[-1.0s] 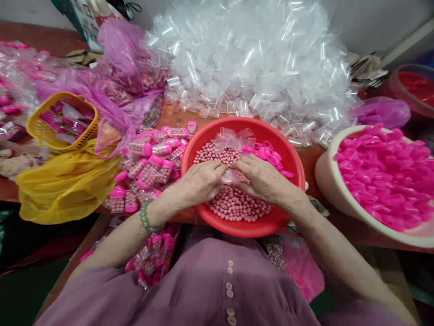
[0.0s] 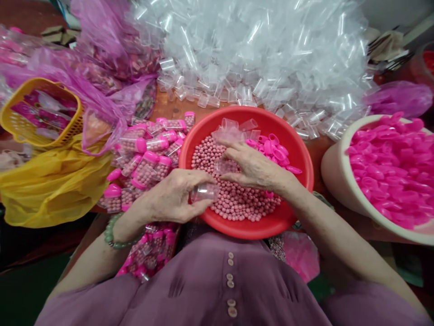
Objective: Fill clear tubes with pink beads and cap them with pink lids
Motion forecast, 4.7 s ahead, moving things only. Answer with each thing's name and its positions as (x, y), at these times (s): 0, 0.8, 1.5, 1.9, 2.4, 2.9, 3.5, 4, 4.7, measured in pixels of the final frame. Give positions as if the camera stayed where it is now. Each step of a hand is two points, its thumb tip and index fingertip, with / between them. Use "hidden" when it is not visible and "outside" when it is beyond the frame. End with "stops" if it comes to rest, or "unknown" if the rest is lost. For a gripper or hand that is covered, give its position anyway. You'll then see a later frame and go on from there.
clear plastic tube: (205, 192) hidden hidden hidden (228, 181) (228, 174) (223, 167) (216, 161) (214, 159)
left hand: (209, 198)/(215, 187) (219, 184)/(218, 186) (211, 165)/(210, 176) (214, 184)/(217, 188) (227, 191)/(228, 190) (233, 189)/(230, 184) (226, 175)/(232, 164) (228, 172)/(227, 158) (228, 170)/(229, 161)
right hand: (221, 180)/(221, 168) (248, 173)/(246, 177) (241, 199)/(231, 203) (246, 199)/(242, 196) (249, 192)/(236, 182) (242, 192)/(230, 187) (252, 187)/(241, 181) (234, 174)/(233, 176) (223, 155)/(212, 154)

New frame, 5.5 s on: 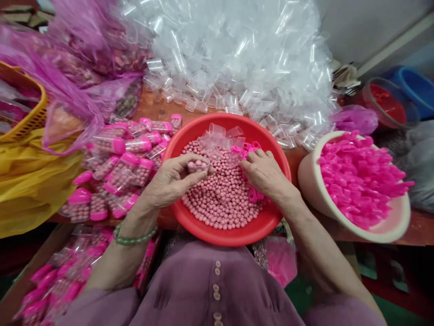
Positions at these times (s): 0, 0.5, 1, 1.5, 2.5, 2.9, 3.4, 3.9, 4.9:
clear plastic tube: (199, 167) (199, 166) (197, 163) (196, 164) (196, 161) (197, 166) (192, 162) (191, 165) (188, 159)
pink plastic lid: hidden (244, 151) (218, 159) (213, 166) hidden hidden hidden hidden hidden
pink plastic lid: hidden hidden hidden hidden hidden hidden (219, 142) (200, 137) (191, 149)
left hand: (213, 173)/(213, 170) (211, 177)/(211, 166) (215, 172)/(212, 161) (211, 173)/(213, 167) (211, 167)/(209, 163) (212, 174)/(217, 164) (195, 176)/(206, 154) (191, 162)/(204, 158) (195, 155)/(209, 147)
right hand: (245, 167)/(242, 169) (247, 146)/(251, 150) (231, 146)/(236, 148) (214, 173)/(206, 162) (215, 156)/(213, 158) (205, 162)/(195, 159) (206, 130)/(215, 130) (195, 139)/(194, 124) (191, 167)/(193, 144)

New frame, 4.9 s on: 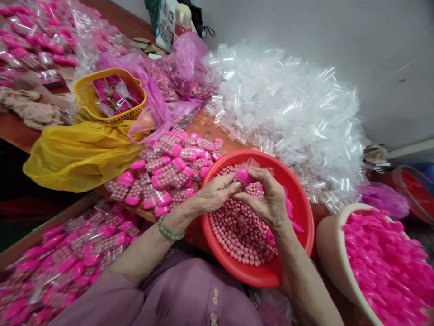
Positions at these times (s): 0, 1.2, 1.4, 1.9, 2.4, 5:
clear plastic tube: (236, 184) (238, 189) (240, 187) (239, 191) (268, 176) hidden
pink plastic lid: (242, 177) (241, 179) (241, 176) (240, 178) (282, 169) hidden
left hand: (247, 184)/(256, 180) (246, 186)/(250, 191) (245, 181)/(245, 189) (246, 182)/(248, 188) (232, 156)/(248, 177) (157, 179)/(152, 163)
right hand: (236, 191)/(245, 174) (244, 184)/(243, 174) (229, 198)/(240, 165) (229, 194)/(239, 167) (241, 184)/(263, 159) (237, 232)/(238, 225)

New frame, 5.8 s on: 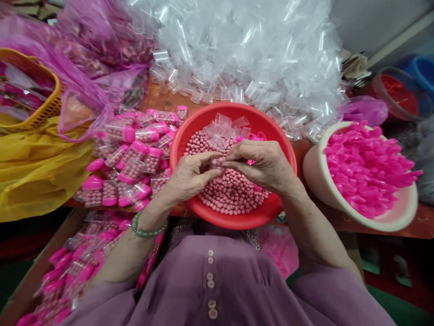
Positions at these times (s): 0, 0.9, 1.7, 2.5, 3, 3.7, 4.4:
clear plastic tube: (218, 163) (214, 165) (208, 168) (214, 170) (213, 165) (212, 171) (215, 171)
pink plastic lid: hidden (260, 178) (231, 173) (237, 177) (234, 166) (235, 158) (221, 158)
left hand: (226, 172)/(227, 158) (225, 170)/(224, 167) (226, 174)/(220, 161) (236, 178)/(226, 175) (224, 170)/(224, 164) (219, 176)/(223, 170) (225, 177)/(226, 174)
right hand: (224, 164)/(224, 167) (261, 181)/(260, 182) (237, 175)/(226, 170) (231, 185)/(225, 165) (233, 171)/(228, 146) (235, 161)/(226, 152) (223, 159)/(213, 151)

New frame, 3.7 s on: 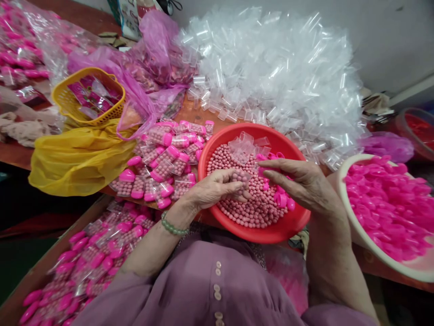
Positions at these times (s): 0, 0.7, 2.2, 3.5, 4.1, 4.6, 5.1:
pink plastic lid: (262, 171) (249, 170) (241, 166) (241, 173) (245, 177) (243, 170) (241, 169)
left hand: (249, 185)/(249, 181) (254, 187)/(251, 185) (252, 180)/(251, 178) (246, 183)/(252, 182) (250, 189)/(249, 190) (253, 185)/(259, 185) (248, 182)/(251, 182)
right hand: (262, 174)/(254, 165) (251, 171)/(243, 163) (245, 165)/(240, 156) (244, 175)/(241, 167) (247, 179)/(242, 168) (232, 189)/(241, 159) (233, 188)/(239, 158)

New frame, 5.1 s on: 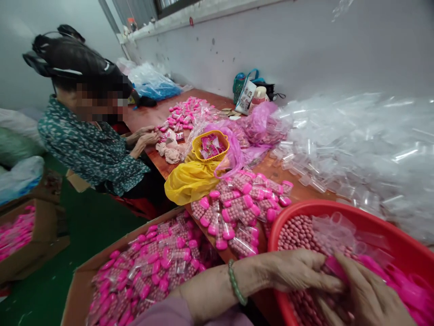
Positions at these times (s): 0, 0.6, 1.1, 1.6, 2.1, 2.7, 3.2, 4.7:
clear plastic tube: (332, 279) (334, 280) (326, 283) (307, 269) hidden hidden hidden hidden
pink plastic lid: (336, 266) (343, 266) (332, 264) (314, 256) hidden hidden hidden hidden
clear plastic tube: hidden hidden hidden hidden (373, 277) (316, 235) (315, 247) (334, 267)
left hand: (346, 293)/(351, 296) (372, 312)/(350, 295) (342, 249)/(359, 285) (310, 233)/(317, 267) (234, 192)/(231, 184) (303, 228)/(309, 230) (301, 247)/(310, 242) (320, 274)/(344, 254)
right hand: (316, 285)/(343, 256) (323, 286)/(343, 251) (313, 283)/(332, 251) (309, 283)/(333, 254) (376, 286)/(367, 270) (320, 247)/(320, 241) (316, 263)/(320, 260) (330, 289)/(336, 284)

